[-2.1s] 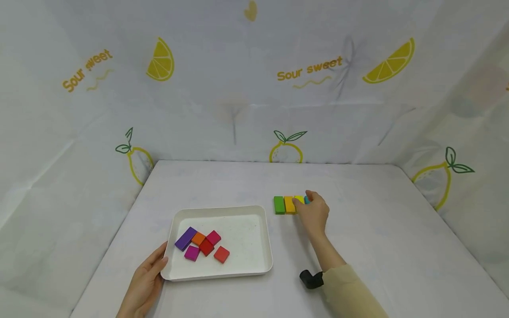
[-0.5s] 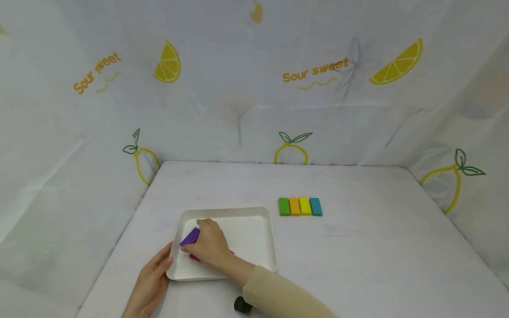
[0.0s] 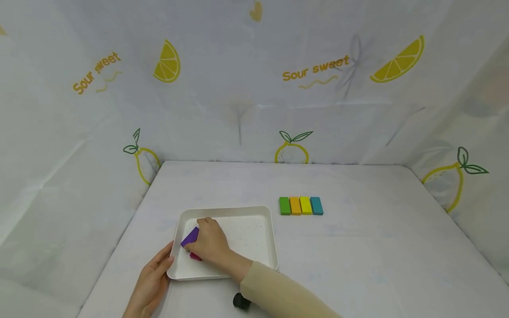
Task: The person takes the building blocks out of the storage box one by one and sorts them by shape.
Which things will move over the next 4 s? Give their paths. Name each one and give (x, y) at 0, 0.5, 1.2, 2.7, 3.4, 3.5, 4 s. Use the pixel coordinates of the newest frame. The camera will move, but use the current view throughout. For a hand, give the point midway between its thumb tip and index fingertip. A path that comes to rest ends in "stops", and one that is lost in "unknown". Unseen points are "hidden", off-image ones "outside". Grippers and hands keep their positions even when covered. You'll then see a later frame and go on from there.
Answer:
purple rectangular block: (191, 237) (191, 236) (189, 234) (289, 187) (325, 194) (328, 198) (332, 205)
right hand: (197, 236) (197, 239) (196, 234) (295, 187) (332, 194) (336, 198) (339, 204)

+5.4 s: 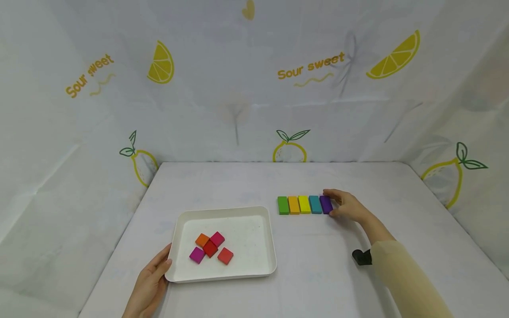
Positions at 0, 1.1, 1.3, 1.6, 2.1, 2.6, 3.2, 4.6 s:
coral red square block: (226, 256) (226, 256) (226, 256) (226, 256) (225, 256) (225, 255) (226, 254) (283, 221)
right hand: (333, 204) (258, 219) (240, 237) (229, 249) (227, 254) (230, 255) (229, 252) (287, 221)

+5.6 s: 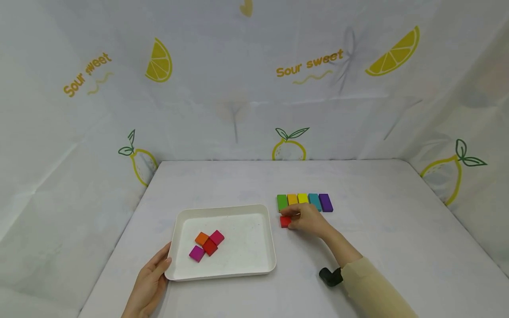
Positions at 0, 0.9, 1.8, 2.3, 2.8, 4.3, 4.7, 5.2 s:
pink square block: (217, 238) (217, 238) (217, 238) (217, 238) (217, 237) (241, 211) (273, 204) (297, 212)
right hand: (291, 222) (287, 208) (227, 233) (221, 234) (219, 236) (245, 209) (278, 203) (304, 210)

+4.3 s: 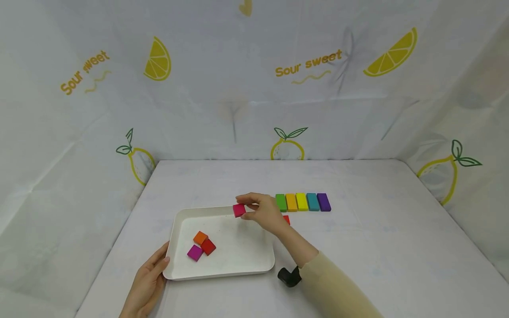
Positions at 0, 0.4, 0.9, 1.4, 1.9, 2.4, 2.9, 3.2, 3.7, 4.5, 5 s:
pink square block: (239, 210) (272, 204) (296, 211) (297, 217) (296, 220) stops
right hand: (244, 208) (277, 202) (302, 210) (304, 216) (301, 219) (301, 220) (301, 221) (300, 217) (270, 216) (214, 244) (210, 247)

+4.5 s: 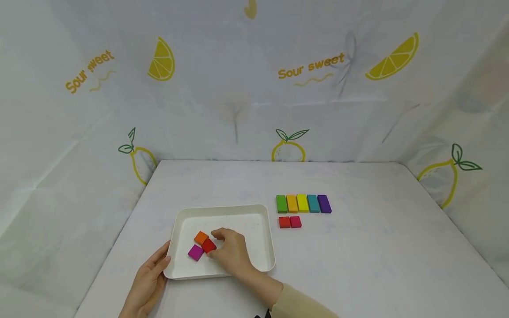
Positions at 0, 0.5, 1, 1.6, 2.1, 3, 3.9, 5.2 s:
dark red square block: (208, 246) (208, 245) (209, 246) (220, 235) (246, 212) (305, 209) (307, 221) (306, 221)
right hand: (215, 244) (211, 247) (217, 245) (226, 234) (250, 211) (312, 209) (313, 220) (315, 218)

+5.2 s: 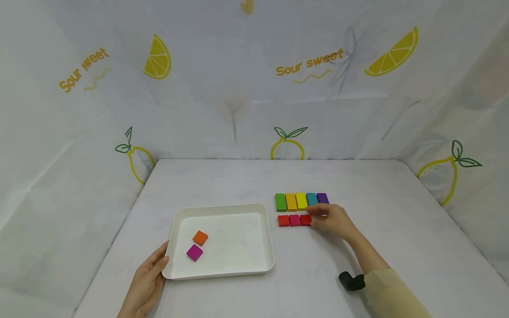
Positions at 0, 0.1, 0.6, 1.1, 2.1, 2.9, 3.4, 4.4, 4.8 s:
orange square block: (200, 238) (200, 238) (200, 238) (200, 238) (200, 237) (200, 237) (206, 235) (294, 205) (319, 210)
right hand: (315, 216) (317, 213) (284, 206) (226, 220) (205, 237) (206, 236) (212, 233) (303, 205) (329, 209)

